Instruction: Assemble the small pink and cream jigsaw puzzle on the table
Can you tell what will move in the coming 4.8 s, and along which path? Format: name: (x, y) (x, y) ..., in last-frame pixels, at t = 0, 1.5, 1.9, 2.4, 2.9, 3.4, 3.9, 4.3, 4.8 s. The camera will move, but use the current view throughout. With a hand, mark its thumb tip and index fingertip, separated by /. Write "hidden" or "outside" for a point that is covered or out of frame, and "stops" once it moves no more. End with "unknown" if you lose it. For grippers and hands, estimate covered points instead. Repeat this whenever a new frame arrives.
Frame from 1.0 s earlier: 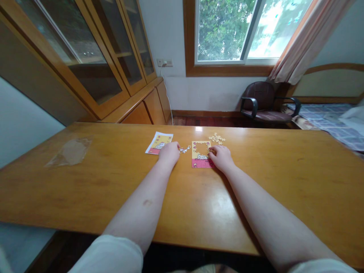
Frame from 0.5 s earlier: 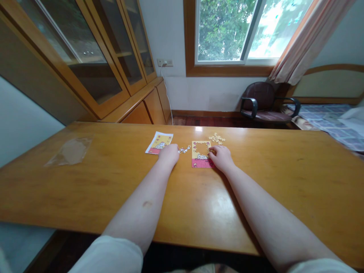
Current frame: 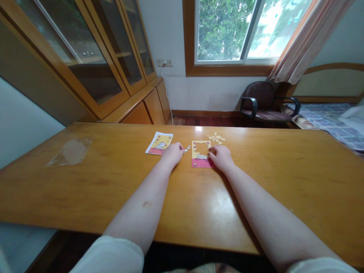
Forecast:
small white jigsaw piece: (184, 150) (196, 161) (196, 160) (197, 158) (200, 159) stops
left hand: (183, 151)/(183, 152) (187, 151)/(188, 150) (196, 159)/(194, 159) (194, 158)/(200, 156) (199, 160)/(199, 158) (198, 160)/(198, 159) (201, 161)/(198, 156) stops
right hand: (210, 153)/(209, 152) (210, 153)/(208, 152) (210, 153)/(208, 152) (210, 153)/(208, 152) (210, 153)/(208, 152) (212, 151)/(209, 151) (205, 156)/(204, 154) (202, 159)/(202, 158) (206, 157)/(204, 156)

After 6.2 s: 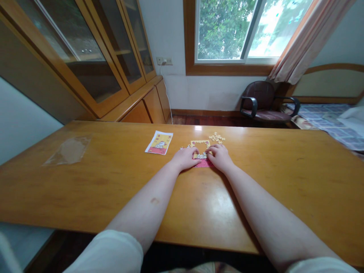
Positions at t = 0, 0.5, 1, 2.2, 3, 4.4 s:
left hand: (201, 161)/(198, 155) (201, 161)/(198, 156) (201, 161)/(198, 155) (201, 161)/(198, 155) (201, 161)/(198, 156) (177, 148)/(181, 145)

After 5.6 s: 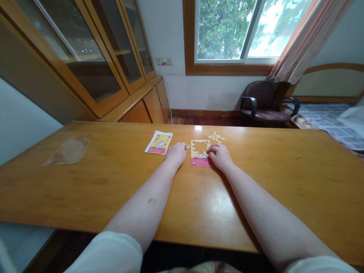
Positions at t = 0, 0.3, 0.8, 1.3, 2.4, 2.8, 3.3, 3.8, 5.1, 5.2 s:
small white jigsaw piece: (185, 149) (197, 153) (193, 150) (193, 149) (195, 150) (201, 154) stops
left hand: (186, 151)/(186, 150) (196, 155)/(199, 155) (189, 152)/(193, 154) (189, 152)/(193, 153) (194, 154)/(196, 153) (196, 156)/(200, 156) (196, 156)/(199, 155) (197, 156)/(199, 155) (181, 149)/(182, 149) (181, 149)/(182, 149)
right hand: (211, 153)/(207, 154) (211, 153)/(206, 154) (210, 153)/(205, 154) (204, 159)/(198, 159) (204, 155)/(203, 156) (204, 154)/(203, 156) (207, 152)/(205, 154) stops

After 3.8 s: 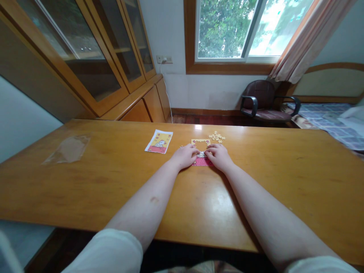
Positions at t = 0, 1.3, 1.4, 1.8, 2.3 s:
left hand: (197, 155)/(200, 154) (181, 148)/(182, 148) (182, 148)/(182, 148) stops

